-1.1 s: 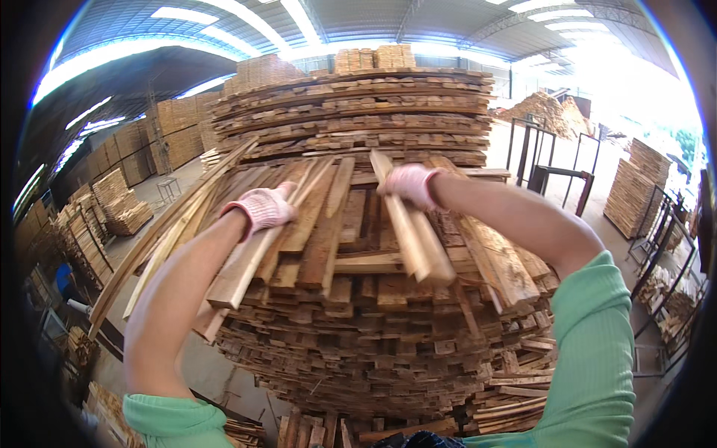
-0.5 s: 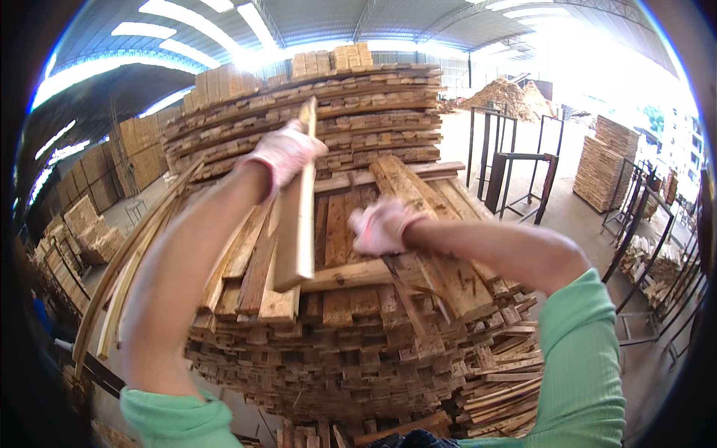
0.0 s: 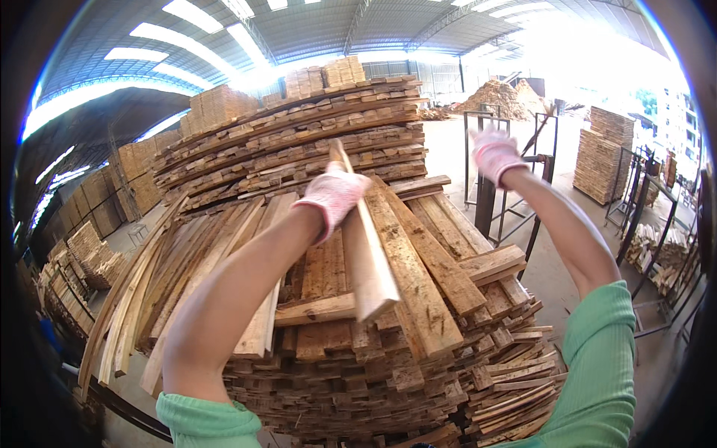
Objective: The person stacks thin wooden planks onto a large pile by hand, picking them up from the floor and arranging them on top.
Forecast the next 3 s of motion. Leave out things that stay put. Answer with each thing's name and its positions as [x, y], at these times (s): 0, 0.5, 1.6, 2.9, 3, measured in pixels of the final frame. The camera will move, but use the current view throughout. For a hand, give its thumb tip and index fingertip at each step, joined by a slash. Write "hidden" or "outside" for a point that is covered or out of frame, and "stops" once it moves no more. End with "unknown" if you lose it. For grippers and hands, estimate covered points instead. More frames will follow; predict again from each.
pale wide wooden plank: [361, 235] [305, 255] [326, 252] stops
brown wooden plank: [429, 246] [415, 250] [326, 261] [235, 288] [235, 288]
bunch of long wooden slats: [125, 280] [125, 280] [125, 280] [119, 312] [121, 311]
thin pinkish wooden plank: [202, 280] [202, 280] [202, 280] [215, 271] [215, 271]
left hand: [363, 184]/[341, 164] [351, 233]/[334, 201] [197, 276]/[185, 266] [129, 299]/[127, 263] [131, 298]/[129, 264]
right hand: [477, 145]/[477, 141] [388, 226]/[397, 209] [289, 239]/[311, 219] [196, 267]/[209, 233] [196, 268]/[212, 234]

